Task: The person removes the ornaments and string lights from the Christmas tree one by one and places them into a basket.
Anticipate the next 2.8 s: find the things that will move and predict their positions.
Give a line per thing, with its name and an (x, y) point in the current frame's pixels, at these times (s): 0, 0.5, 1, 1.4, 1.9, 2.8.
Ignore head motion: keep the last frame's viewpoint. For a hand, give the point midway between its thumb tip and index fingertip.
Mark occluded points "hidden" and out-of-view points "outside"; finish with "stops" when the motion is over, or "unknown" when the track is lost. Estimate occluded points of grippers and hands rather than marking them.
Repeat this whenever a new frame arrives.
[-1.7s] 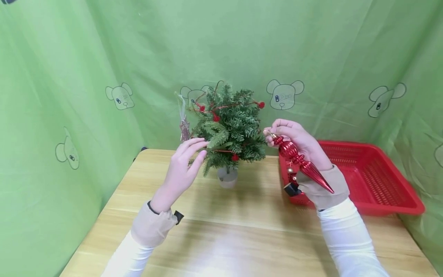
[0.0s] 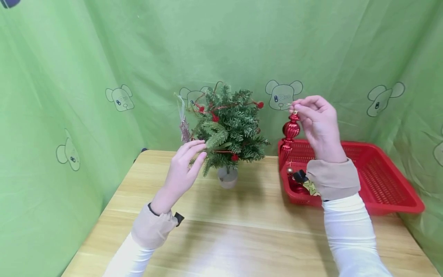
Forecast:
red finial ornament: (288, 141) (315, 152) (308, 173) (312, 175) hidden hidden
left hand: (217, 149) (217, 150) (217, 150) (205, 138) (185, 106) (198, 110)
right hand: (309, 104) (325, 122) (315, 148) (304, 139) (282, 124) (266, 123)

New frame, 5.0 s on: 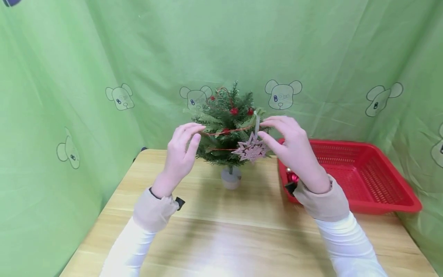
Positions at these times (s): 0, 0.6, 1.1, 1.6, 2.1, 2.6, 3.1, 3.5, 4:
pink glitter star ornament: (251, 149) (270, 135) (292, 113) (309, 139) (304, 172) (305, 176) (305, 176) hidden hidden
left hand: (213, 131) (217, 136) (216, 137) (216, 138) (216, 138) (209, 131) (201, 118) (206, 118) (204, 117)
right hand: (271, 131) (286, 115) (314, 89) (324, 121) (317, 154) (304, 134) (284, 118) (272, 122) (272, 109)

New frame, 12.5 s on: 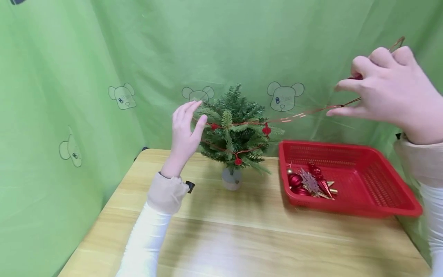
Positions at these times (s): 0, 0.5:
left hand: (214, 109) (206, 99)
right hand: (345, 98) (366, 79)

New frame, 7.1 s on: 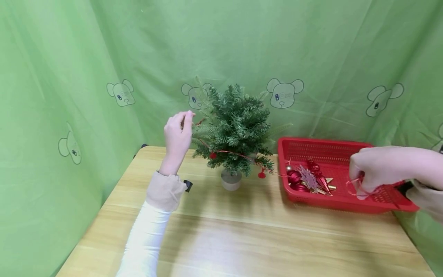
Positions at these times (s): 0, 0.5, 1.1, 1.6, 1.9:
red string lights with pompoms: (262, 172) (262, 170) (273, 154) (341, 133) (344, 143)
left hand: (204, 113) (206, 112) (213, 120) (216, 129) (214, 130)
right hand: (372, 194) (373, 198) (370, 133) (377, 112) (389, 115)

